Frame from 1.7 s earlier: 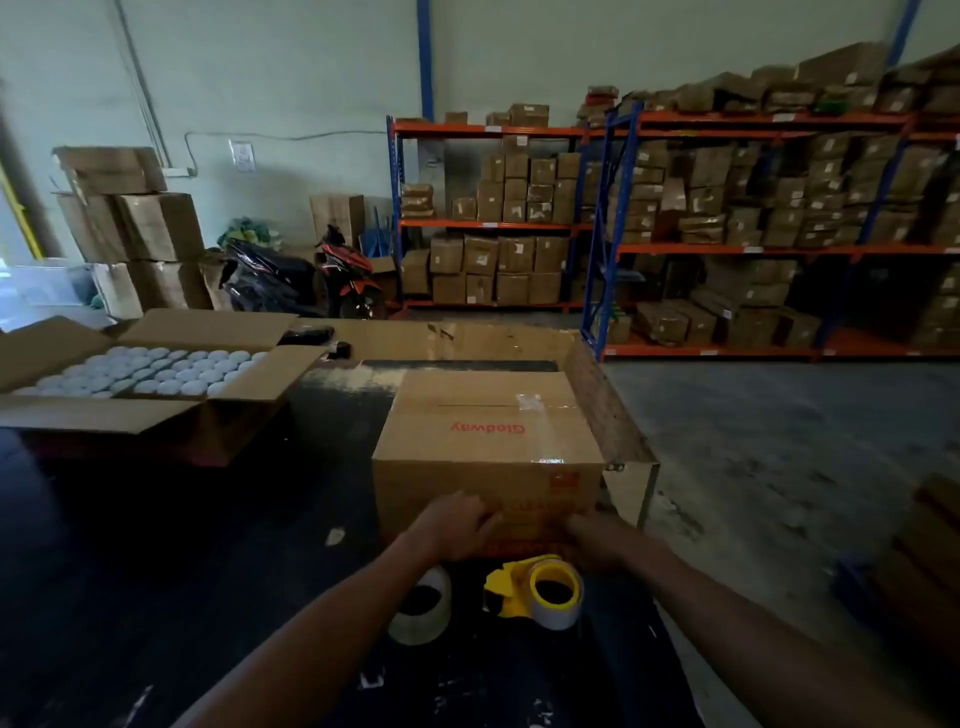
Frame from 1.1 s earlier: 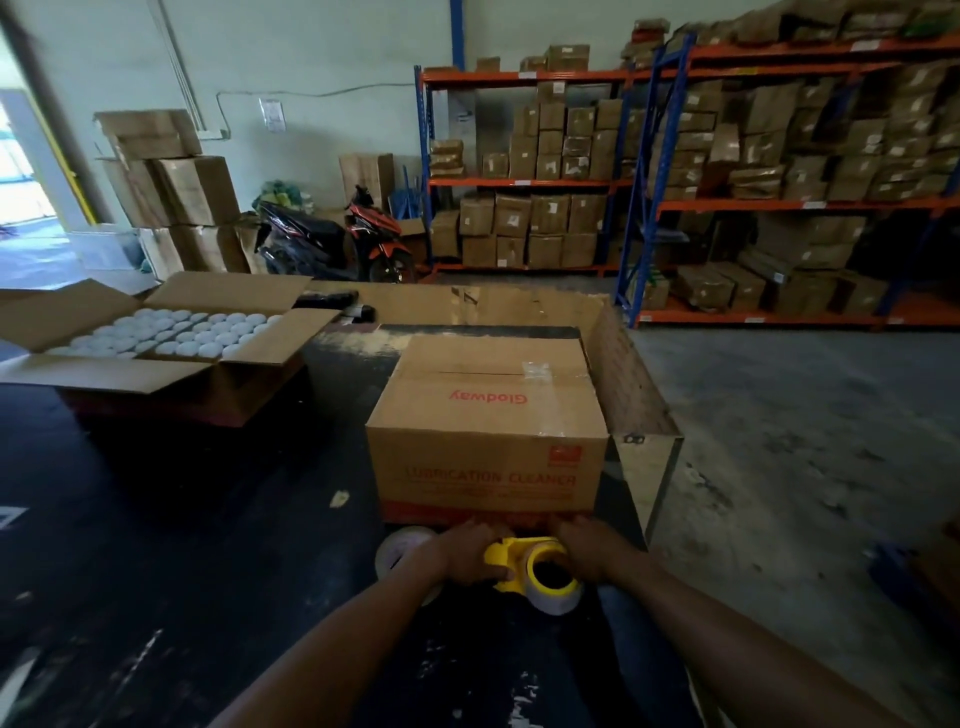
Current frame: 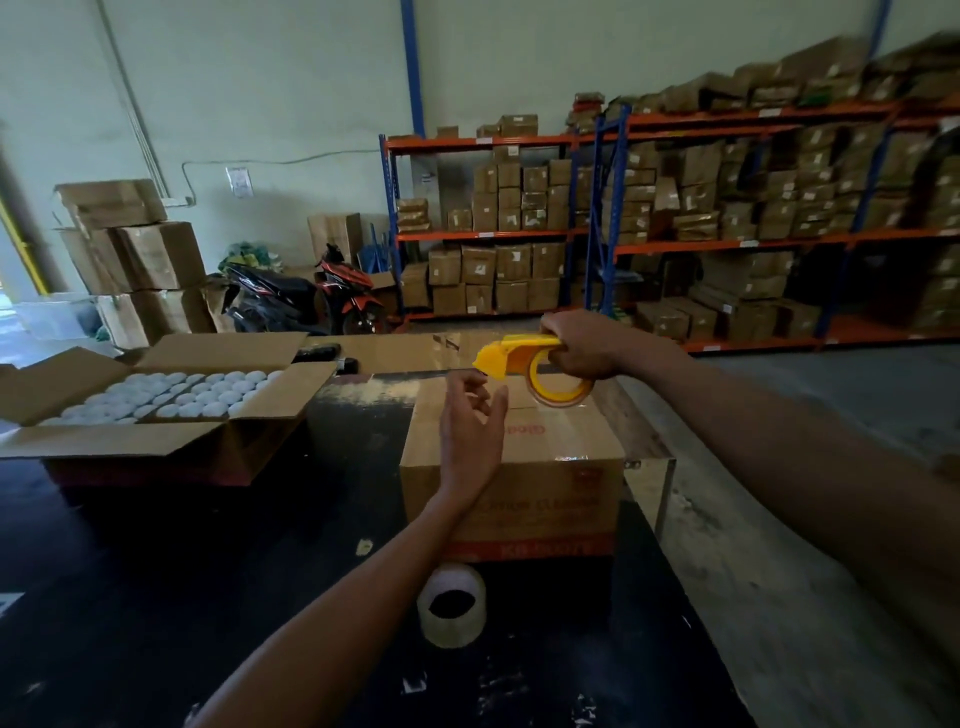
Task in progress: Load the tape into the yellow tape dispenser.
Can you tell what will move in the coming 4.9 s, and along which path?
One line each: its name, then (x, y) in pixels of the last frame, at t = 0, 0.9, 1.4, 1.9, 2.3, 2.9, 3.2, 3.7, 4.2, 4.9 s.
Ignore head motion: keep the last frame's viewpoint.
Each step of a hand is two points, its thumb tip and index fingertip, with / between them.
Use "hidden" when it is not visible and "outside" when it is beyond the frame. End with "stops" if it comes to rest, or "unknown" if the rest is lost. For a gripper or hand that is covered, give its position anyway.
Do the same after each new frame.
yellow tape dispenser: (533, 365) (520, 333) (527, 334) (527, 334) (526, 336) (526, 346) (522, 348) (505, 363) stops
empty tape core: (559, 377) (548, 347) (553, 349) (557, 354) (584, 476) (583, 586) stops
full roll of clear tape: (451, 605) (451, 605) (451, 605) (451, 605) (451, 605) (451, 605) (451, 605) (456, 601) (501, 529) (528, 389)
left hand: (503, 392)/(487, 380) (533, 366)/(535, 357) (540, 369)/(540, 364) (542, 377)/(535, 369) (563, 489)/(565, 488) (571, 578)/(558, 604) (549, 566)/(529, 597) (483, 629)/(442, 559) (519, 571)/(478, 496) (557, 418)/(492, 356)
right hand: (547, 356)/(551, 352) (509, 310)/(529, 296) (512, 308)/(519, 287) (513, 306)/(517, 279) (516, 312)/(525, 292) (516, 321)/(525, 305) (512, 323)/(521, 308) (493, 336)/(507, 325) (495, 341)/(512, 328) (506, 328)/(523, 330)

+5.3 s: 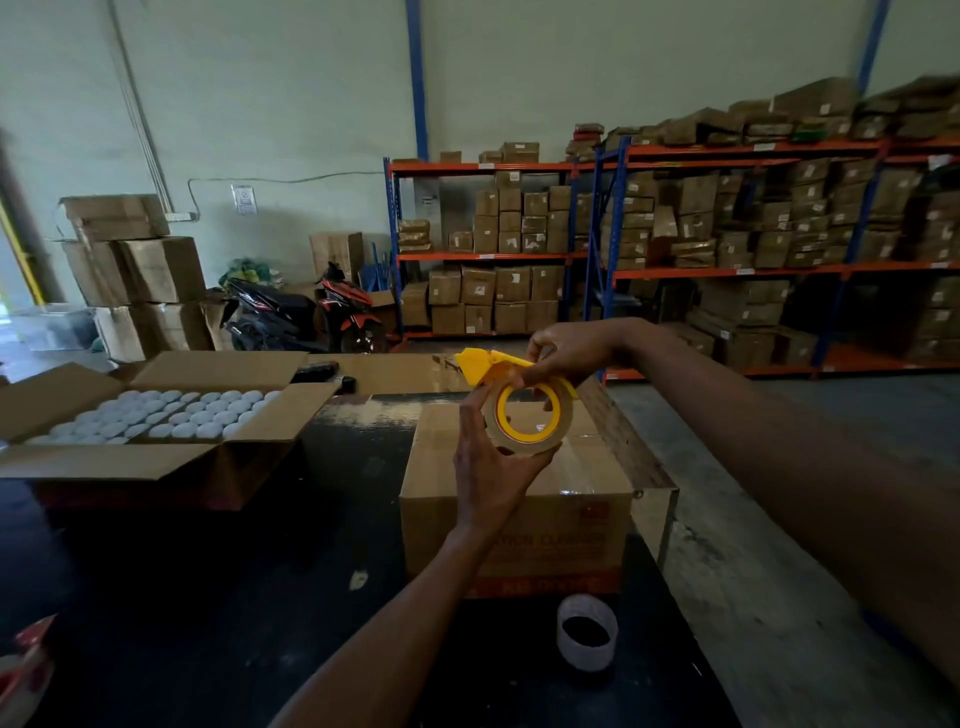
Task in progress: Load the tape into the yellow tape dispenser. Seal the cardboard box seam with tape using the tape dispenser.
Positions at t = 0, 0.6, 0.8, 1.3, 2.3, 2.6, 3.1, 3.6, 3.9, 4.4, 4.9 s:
yellow tape dispenser: (513, 387) (529, 400) (534, 402) (541, 400) (591, 399) (598, 394) (571, 442) (558, 440) (555, 444) stops
full roll of clear tape: (526, 411) (559, 417) (564, 419) (570, 426) (615, 421) (616, 414) (581, 462) (569, 457) (568, 455) (567, 449) (568, 446)
left hand: (558, 442)/(493, 379) (510, 451)/(504, 420) (504, 444)/(509, 426) (482, 401)/(485, 397) (547, 404)/(557, 413) (561, 401)/(566, 406) (527, 394)/(533, 399) (542, 403)/(545, 412) (545, 414)/(543, 422) (550, 420)/(548, 424) (532, 406)/(537, 403)
right hand: (516, 387)/(526, 370) (552, 401)/(542, 395) (554, 403)/(546, 397) (561, 410)/(561, 406) (603, 401)/(604, 359) (606, 397)/(612, 350) (564, 430)/(584, 418) (548, 435)/(570, 428) (546, 435)/(568, 431) (544, 435)/(570, 429) (551, 432)/(575, 429)

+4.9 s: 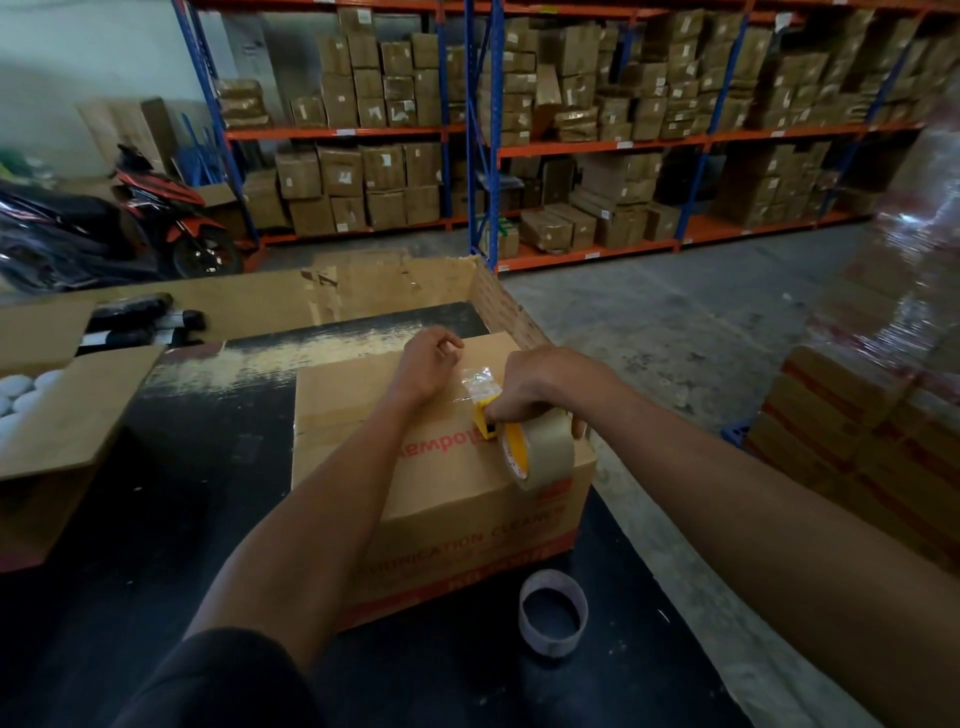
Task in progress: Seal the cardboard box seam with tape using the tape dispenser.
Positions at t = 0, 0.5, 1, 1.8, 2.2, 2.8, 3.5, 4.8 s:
yellow tape dispenser: (502, 428) (500, 427) (507, 444) (526, 472) (543, 511) (564, 550) (553, 531) (398, 689)
full roll of clear tape: (537, 447) (535, 441) (543, 459) (566, 491) (585, 542) (609, 580) (593, 556) (429, 700)
left hand: (452, 353)/(457, 347) (478, 394)/(479, 368) (482, 406)/(482, 368) (503, 423)/(496, 380) (513, 413)/(495, 375) (515, 416)/(496, 382) (514, 416)/(495, 379) (395, 435)/(378, 404)
right hand: (497, 409)/(525, 396) (497, 394)/(518, 383) (504, 422)/(530, 397) (518, 435)/(537, 405) (536, 480)/(569, 458) (548, 510)/(607, 508) (546, 493)/(584, 496) (420, 659)/(412, 644)

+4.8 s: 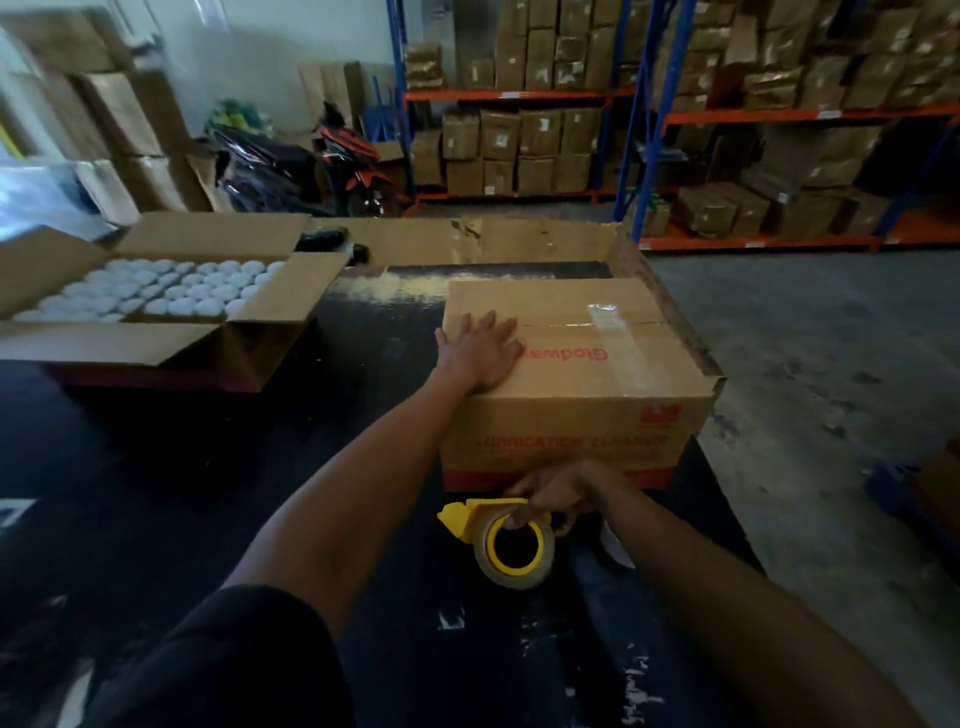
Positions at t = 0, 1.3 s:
left hand: (524, 341)/(513, 316) (508, 331)/(507, 344)
right hand: (511, 521)/(505, 513) (541, 511)/(539, 493)

